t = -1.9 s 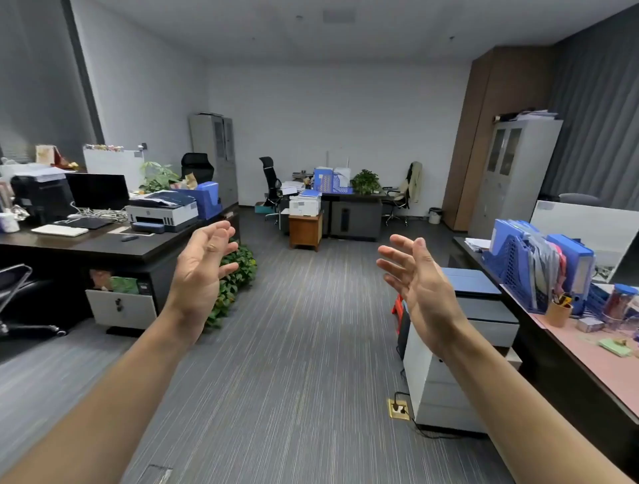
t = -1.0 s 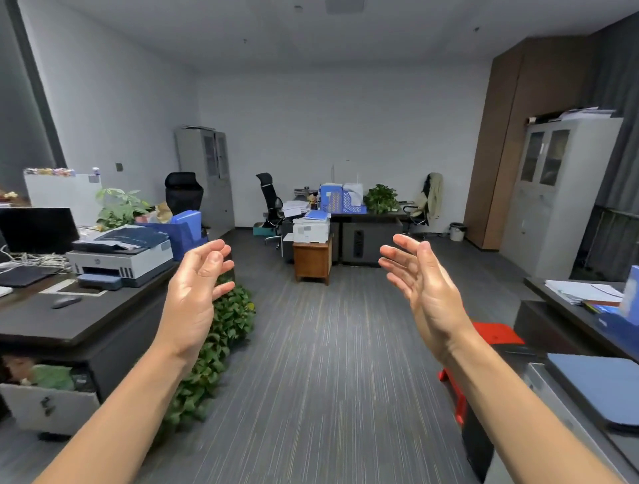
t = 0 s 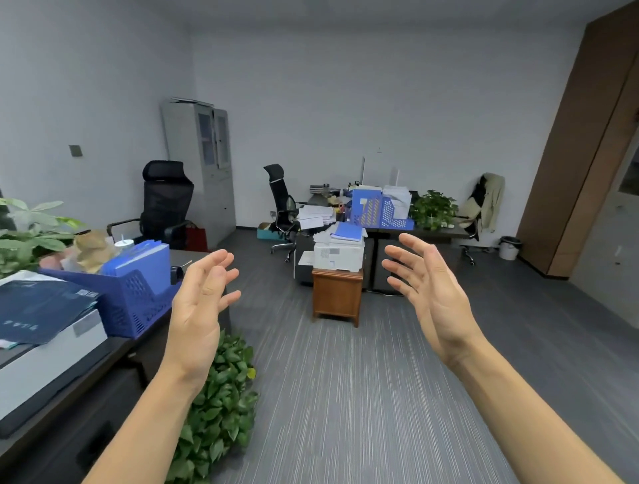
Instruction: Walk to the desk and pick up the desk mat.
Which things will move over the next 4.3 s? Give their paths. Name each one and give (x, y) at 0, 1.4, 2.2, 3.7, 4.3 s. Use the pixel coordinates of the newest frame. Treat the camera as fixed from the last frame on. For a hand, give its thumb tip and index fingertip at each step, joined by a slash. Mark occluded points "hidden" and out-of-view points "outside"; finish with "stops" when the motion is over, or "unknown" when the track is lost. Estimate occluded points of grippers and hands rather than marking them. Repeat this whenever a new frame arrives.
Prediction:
left hand: (221, 264)/(232, 248) (253, 165)/(255, 164) (254, 158)/(255, 159) (289, 172)/(292, 173) (294, 200)/(295, 201)
right hand: (421, 244)/(392, 232) (290, 161)/(290, 163) (283, 156)/(284, 158) (305, 169)/(307, 173) (312, 196)/(315, 198)

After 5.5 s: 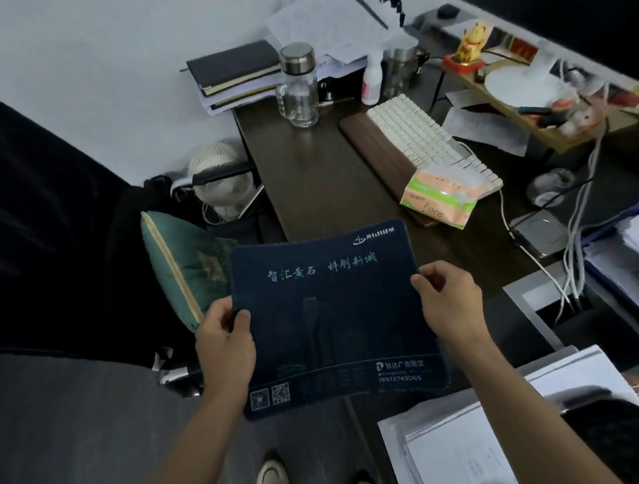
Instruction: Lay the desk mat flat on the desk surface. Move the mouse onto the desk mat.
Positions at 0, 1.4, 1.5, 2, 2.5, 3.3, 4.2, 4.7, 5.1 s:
dark blue desk mat: (334, 314) (382, 289) (383, 289) (379, 282) stops
left hand: (242, 310)/(250, 300) (364, 223)/(372, 213) (367, 223)/(375, 212) (390, 242)/(408, 225) (385, 243)/(403, 216) (354, 297)/(383, 276) (413, 328)/(432, 297) outside outside
right hand: (416, 273)/(409, 273) (462, 353)/(458, 356) (461, 354)/(460, 359) (431, 299)/(464, 293) (434, 290)/(478, 287) (355, 299)/(388, 290) (499, 469)/(552, 458) outside outside

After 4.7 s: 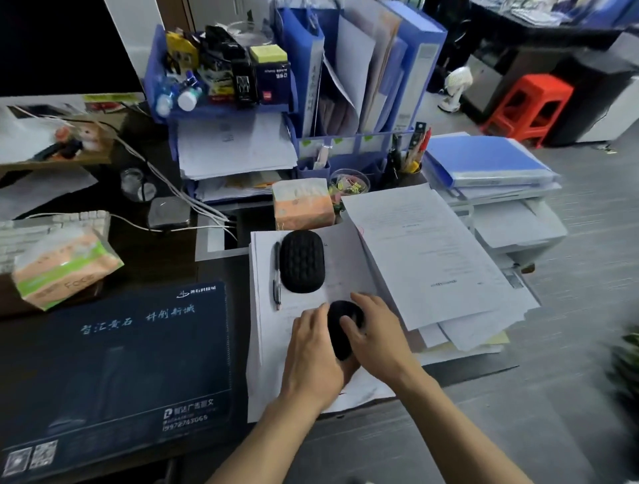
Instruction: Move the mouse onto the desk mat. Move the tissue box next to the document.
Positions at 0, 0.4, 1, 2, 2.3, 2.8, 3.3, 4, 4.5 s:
black computer mouse: (343, 325) (338, 324) (170, 337) (154, 353) (154, 353) (154, 353) (154, 353) hidden hidden
orange tissue pack with green stripe: (66, 265) (66, 265) (66, 265) (66, 265) (66, 265) (64, 265) (76, 254) (287, 180) (303, 187)
left hand: (359, 348)/(331, 300) (351, 342)/(325, 299) (176, 360)/(135, 323) (65, 338)/(32, 329) outside (18, 267)/(11, 269) (25, 255)/(26, 254) (260, 164)/(265, 159) (284, 171)/(282, 167)
right hand: (345, 316)/(350, 294) (336, 322)/(333, 301) (155, 341)/(159, 315) (124, 292)/(136, 274) (77, 234)/(96, 225) (73, 253)/(60, 243) (79, 240)/(105, 227) (309, 162)/(306, 167) (316, 159)/(325, 172)

